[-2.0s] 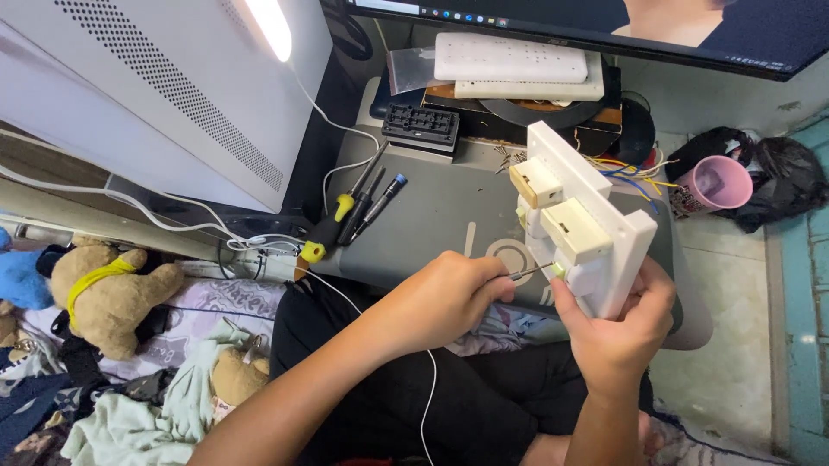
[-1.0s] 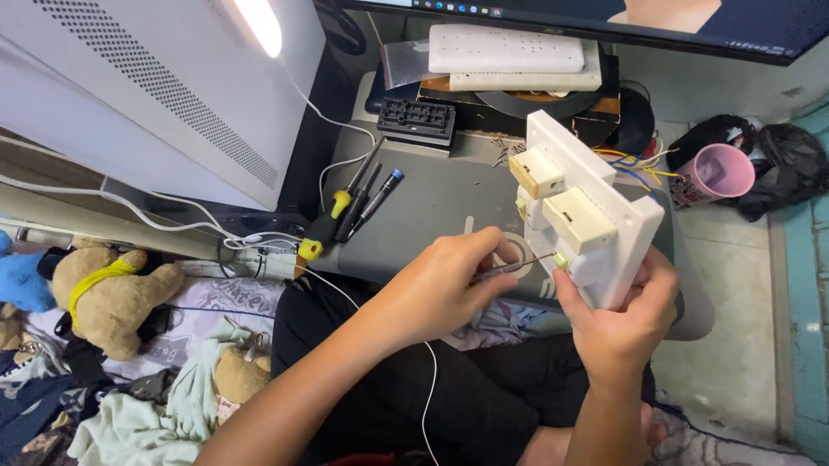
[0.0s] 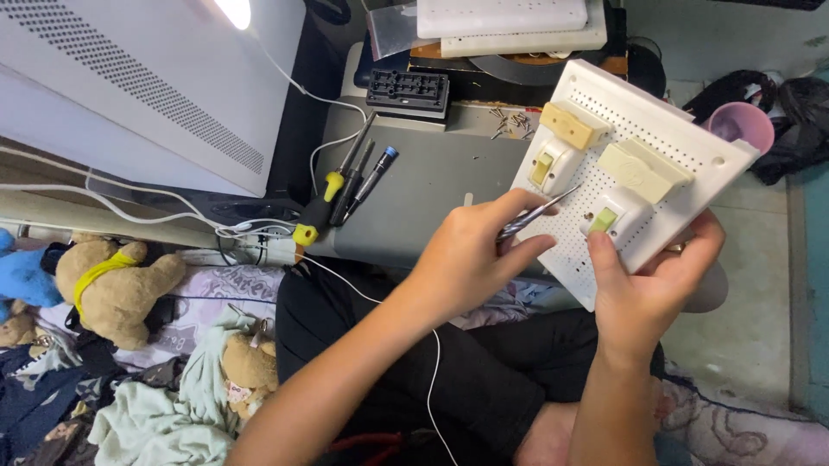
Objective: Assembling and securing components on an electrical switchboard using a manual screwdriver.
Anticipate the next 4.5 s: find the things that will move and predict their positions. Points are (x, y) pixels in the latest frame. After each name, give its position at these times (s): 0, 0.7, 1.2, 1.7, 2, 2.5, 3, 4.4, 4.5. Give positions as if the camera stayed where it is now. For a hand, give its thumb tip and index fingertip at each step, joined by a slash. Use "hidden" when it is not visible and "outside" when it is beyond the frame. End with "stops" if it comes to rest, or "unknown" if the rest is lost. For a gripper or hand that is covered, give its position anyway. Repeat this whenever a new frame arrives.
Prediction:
white electrical switchboard: (622, 179) (607, 183) (616, 185) (608, 186) (601, 183) (608, 188) (574, 184) (542, 194) (547, 193)
small silver precision screwdriver: (525, 220) (578, 224) (430, 168) (529, 246) (549, 242) (540, 261) (506, 268) (473, 282) (481, 279)
long thin metal screw: (574, 190) (632, 214) (447, 150) (437, 176) stops
left hand: (548, 243)/(546, 216) (569, 226)/(552, 220) (435, 174)/(420, 176) (516, 262)/(525, 236) (521, 256)/(539, 228) (523, 276)/(555, 252) (495, 272)/(511, 259) (482, 290)/(494, 271) (468, 281)/(493, 273)
right hand: (598, 230)/(685, 204) (581, 237)/(667, 206) (610, 216)/(739, 196) (582, 232)/(709, 196) (564, 236)/(625, 212) (566, 248)/(609, 228) (558, 250)/(568, 231) (526, 263)/(537, 243) (528, 261)/(541, 243)

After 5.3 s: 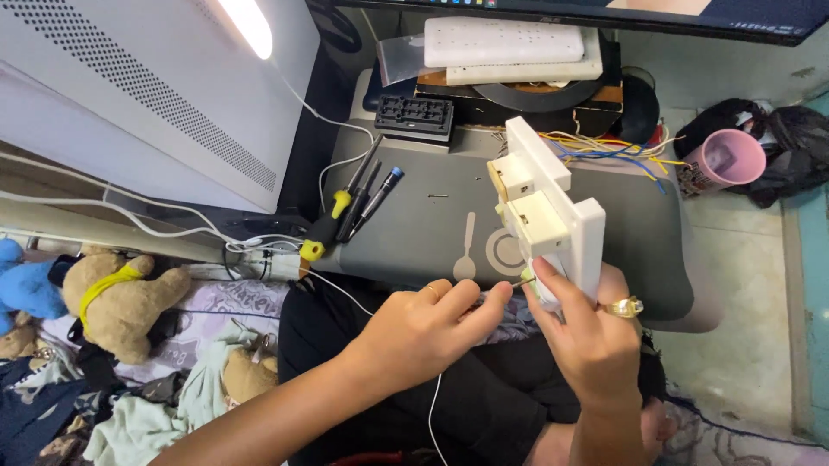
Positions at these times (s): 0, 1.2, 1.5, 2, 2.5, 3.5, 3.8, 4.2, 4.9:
white electrical switchboard: (549, 214) (546, 217) (536, 218) (612, 205) (615, 210) (539, 250) (540, 250) (538, 252) (553, 248)
small silver precision screwdriver: (490, 293) (487, 294) (491, 291) (533, 300) (489, 325) (508, 315) (508, 316) (499, 318) (496, 317)
left hand: (478, 298)/(500, 289) (481, 303)/(499, 288) (482, 308)/(500, 287) (503, 310)/(519, 298) (490, 333)/(500, 312) (493, 303)/(511, 312) (493, 303)/(510, 315) (483, 307)/(497, 316) (483, 302)/(497, 321)
right hand: (527, 277)/(543, 263) (520, 299)/(579, 270) (529, 289)/(573, 256) (581, 270)/(636, 267) (588, 275)/(644, 250) (542, 307)/(536, 296) (540, 309)/(537, 302) (549, 301)/(549, 306) (549, 294)/(558, 275)

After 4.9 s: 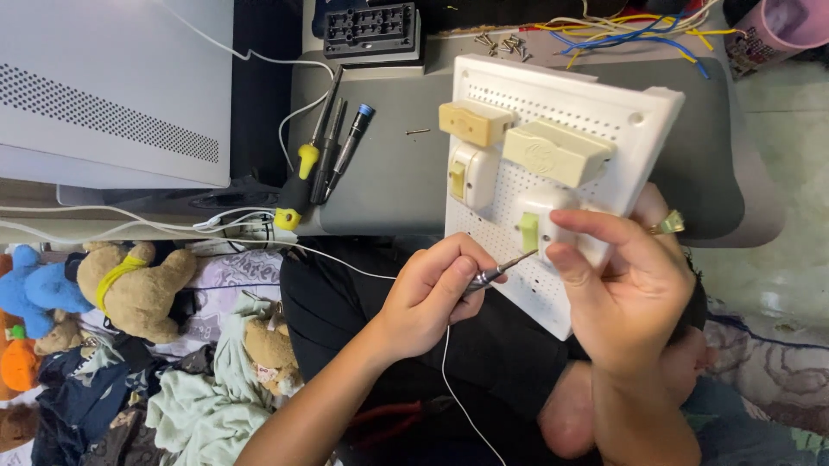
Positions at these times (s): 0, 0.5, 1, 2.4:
white electrical switchboard: (551, 184) (527, 192) (537, 184) (538, 185)
left hand: (470, 261)/(492, 279) (482, 255)/(502, 268) (485, 264)/(507, 279) (491, 283)/(499, 266)
right hand: (548, 244)/(561, 216) (554, 246)/(551, 238) (578, 239)/(574, 236) (542, 283)/(547, 265)

